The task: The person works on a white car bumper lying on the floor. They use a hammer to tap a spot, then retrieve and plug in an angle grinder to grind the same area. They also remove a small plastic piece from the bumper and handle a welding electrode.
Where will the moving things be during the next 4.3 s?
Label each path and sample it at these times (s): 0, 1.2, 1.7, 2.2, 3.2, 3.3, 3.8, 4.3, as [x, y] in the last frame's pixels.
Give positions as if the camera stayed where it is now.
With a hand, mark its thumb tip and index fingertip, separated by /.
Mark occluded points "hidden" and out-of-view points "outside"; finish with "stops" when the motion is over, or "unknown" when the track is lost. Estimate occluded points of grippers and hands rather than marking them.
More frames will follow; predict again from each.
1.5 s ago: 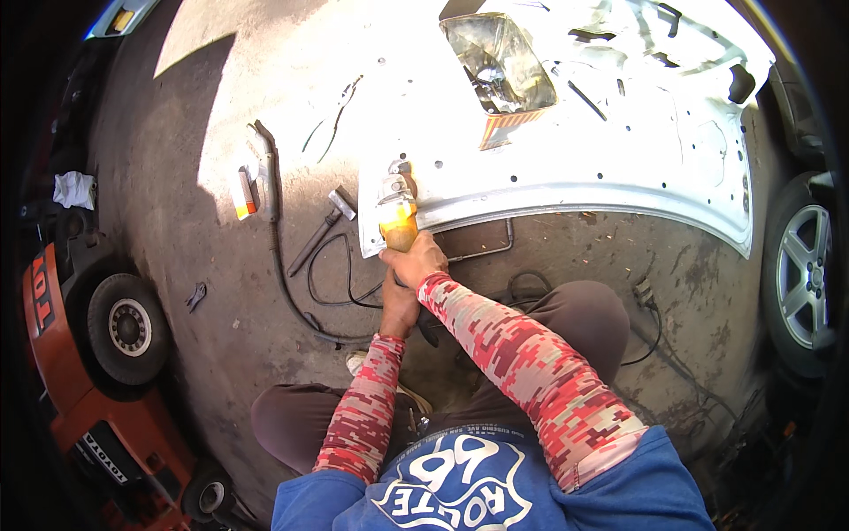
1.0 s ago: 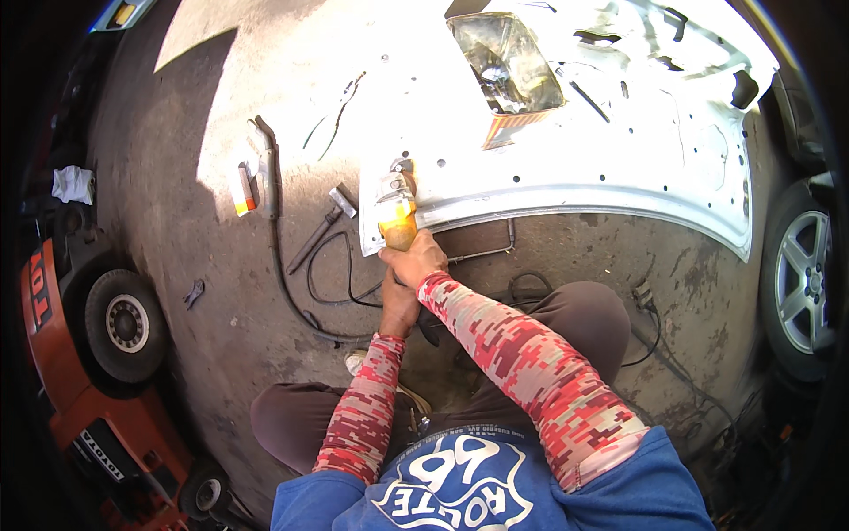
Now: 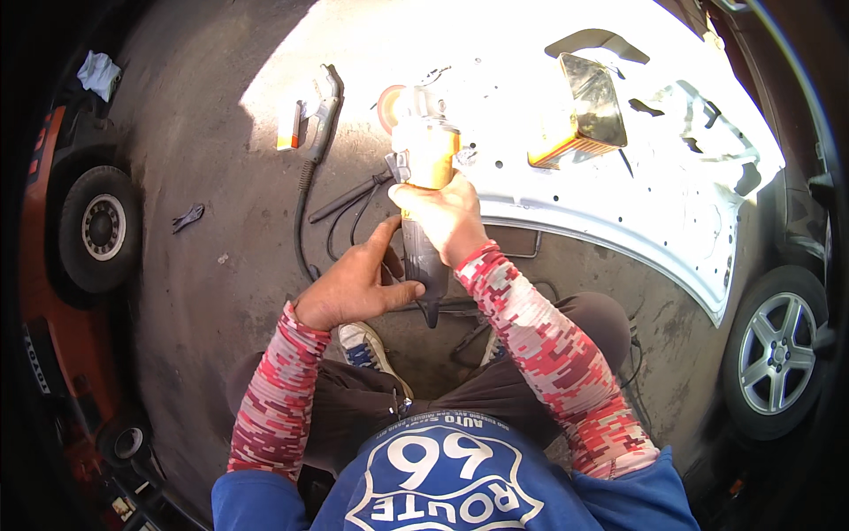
yellow angle grinder: [424, 186] [640, 184] [637, 177] [638, 180] [583, 162] [588, 167] [635, 202] [637, 199]
hammer: [356, 194] [481, 218] [446, 178] [457, 188] [416, 161] [422, 162] [464, 188] [429, 171]
left hand: [417, 289]/[397, 226] [470, 221]/[450, 216] [446, 190]/[427, 197] [458, 197]/[439, 208] [414, 171]/[414, 191] [421, 173]/[421, 192] [466, 197]/[448, 203] [436, 184]/[433, 196]
right hand: [399, 192]/[412, 186] [637, 154]/[624, 148] [634, 153]/[617, 148] [635, 159]/[620, 154] [574, 132]/[563, 129] [580, 136]/[569, 132] [632, 172]/[618, 160] [638, 174]/[621, 159]

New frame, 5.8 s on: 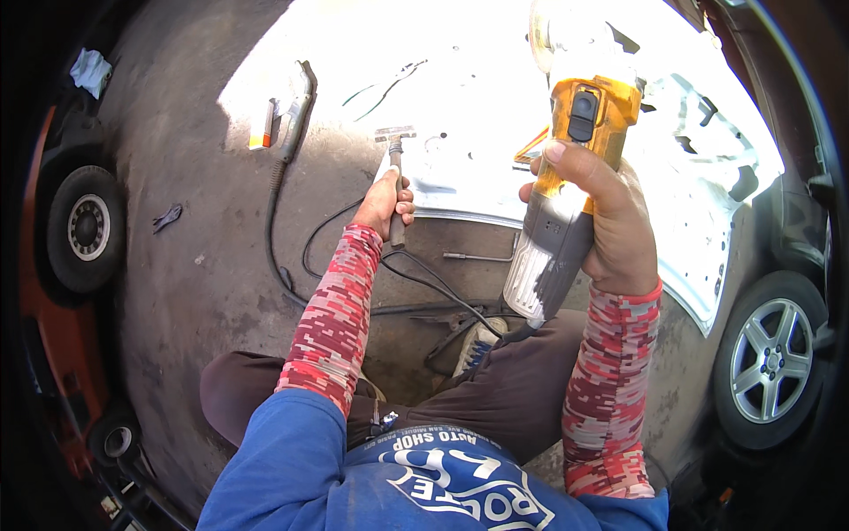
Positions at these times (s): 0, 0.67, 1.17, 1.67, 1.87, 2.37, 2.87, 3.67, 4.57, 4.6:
yellow angle grinder: [573, 170] [485, 147] [419, 179] [423, 185] [415, 188] [403, 174] [429, 179] stops
hammer: [395, 173] [347, 196] stops
left hand: [397, 172]/[409, 186] [433, 216]/[420, 195] [449, 244]/[406, 217] [444, 253]/[405, 227] [433, 254]/[397, 221] [434, 226]/[400, 205] [459, 232]/[429, 213] stops
right hand: [563, 148]/[549, 141] [461, 145]/[461, 130] [399, 164]/[427, 188] [418, 162]/[441, 189] [409, 157]/[415, 189] [383, 180]/[425, 182] [409, 191]/[448, 190] stops

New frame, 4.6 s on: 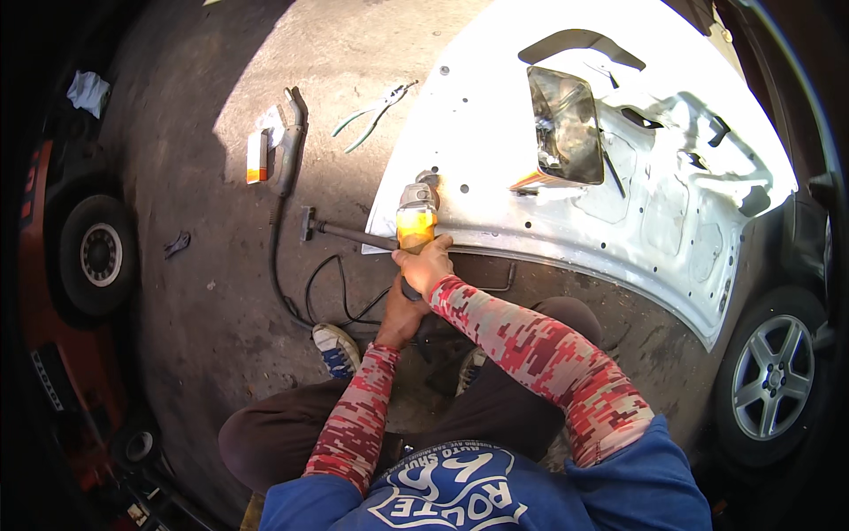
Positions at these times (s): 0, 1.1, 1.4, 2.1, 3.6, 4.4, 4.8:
yellow angle grinder: [415, 235] [418, 230] [420, 230] [418, 226] [361, 232] [238, 232] [218, 226]
right hand: [396, 254]/[438, 247] [400, 249]/[443, 241] [402, 249]/[445, 241] [401, 245]/[441, 237] [342, 243]/[378, 238] [268, 351]/[277, 325] [266, 362]/[282, 322]

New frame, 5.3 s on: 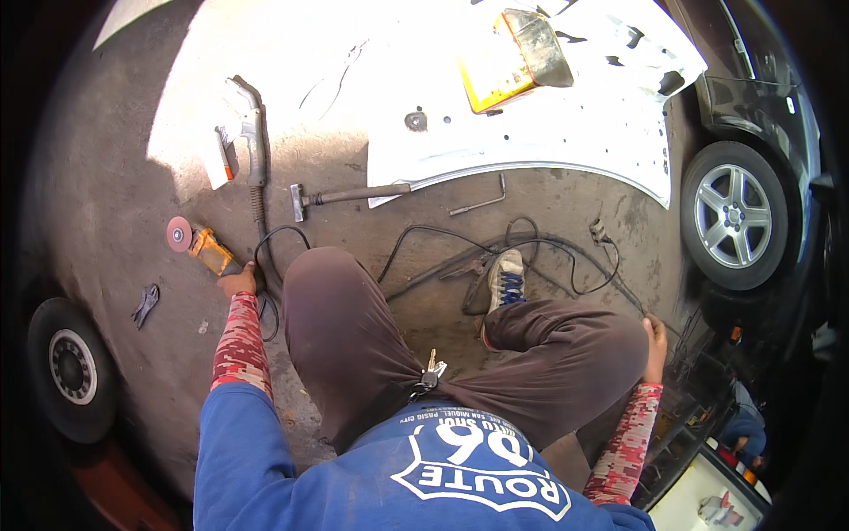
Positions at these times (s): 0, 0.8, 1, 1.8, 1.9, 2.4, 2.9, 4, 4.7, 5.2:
yellow angle grinder: [214, 254] [207, 248] [208, 252] [266, 182] stops
open yellow tin can of parts: [515, 61] [515, 61] [515, 61] [480, 86] [472, 86] [472, 102] stops
left hand: [248, 264]/[220, 281] [248, 259]/[221, 279] [250, 272]/[234, 285] [448, 66]/[451, 61] [510, 64]/[516, 57] [505, 79]/[498, 76] [523, 97]/[514, 93] [516, 116]/[505, 113] [493, 98]/[483, 83] [489, 98]/[481, 88]
right hand: [639, 328]/[645, 316] [600, 335]/[601, 320] [630, 215]/[623, 207] [565, 97]/[563, 70] [563, 95]/[561, 69] [562, 94]/[558, 66] [562, 96]/[555, 72] [555, 100]/[546, 78] stops

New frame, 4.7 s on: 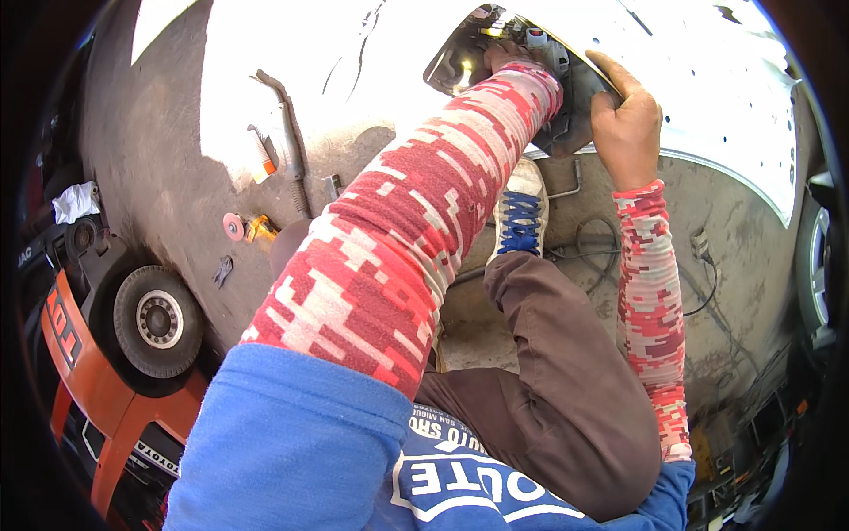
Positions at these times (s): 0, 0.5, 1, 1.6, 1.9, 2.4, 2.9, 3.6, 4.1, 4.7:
open yellow tin can of parts: [520, 77] [521, 74] [527, 68] [526, 52] [524, 57] [515, 69] [523, 64] [554, 48] [592, 8] [596, 23]
small metal bolt: hidden hidden hidden hidden hidden hidden hidden [555, 56] [463, 109] [433, 161]
left hand: [535, 76]/[525, 50] [532, 74]/[525, 57] [532, 46]/[529, 38] [552, 101]/[543, 102] [552, 74]/[542, 70] [517, 22]/[514, 24] [535, 29]/[533, 37] [535, 52]/[547, 65] [449, 103]/[461, 107] [416, 157]/[432, 160]
right hand: [605, 89]/[594, 54] [607, 87]/[596, 52] [606, 76]/[593, 42] [616, 71]/[602, 40] [617, 81]/[604, 45] [595, 81]/[587, 48] [614, 77]/[601, 42] [631, 77]/[623, 53] [636, 33]/[628, 41] [454, 172]/[441, 143]

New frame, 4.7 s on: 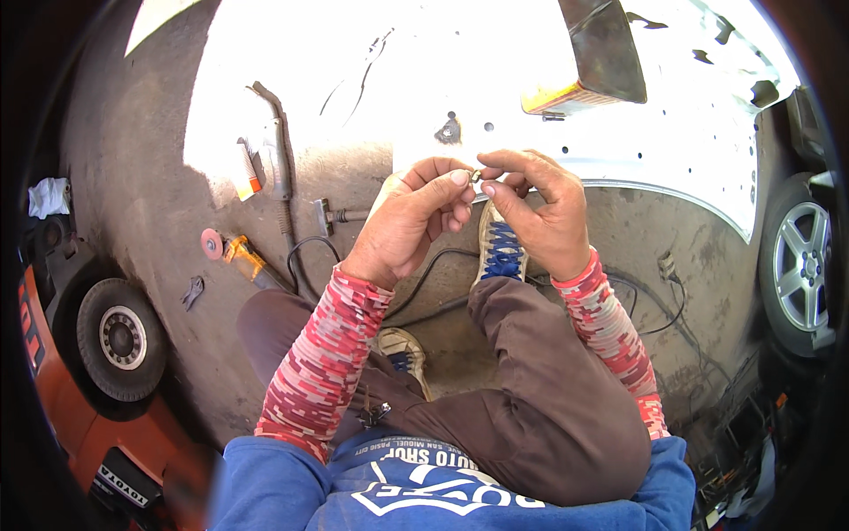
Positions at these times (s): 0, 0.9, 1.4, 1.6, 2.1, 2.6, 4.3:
small metal bolt: [475, 175] [579, 206] [565, 244] [601, 295] [695, 411] [507, 304] [418, 324]
metal welding ground clamp: hidden hidden hidden hidden [488, 341] [488, 341] [542, 340]
left hand: [461, 170]/[471, 175] [370, 142]/[368, 150] [403, 249]/[399, 246] [415, 246]/[411, 238] [411, 243]/[404, 234] [416, 303]/[413, 299] [412, 325]/[419, 324]
right hand: [492, 187]/[485, 160] [588, 206]/[580, 196] [578, 247]/[567, 234] [615, 300]/[606, 281] [696, 425]/[700, 400] [515, 302]/[510, 296] [554, 354]/[560, 342]

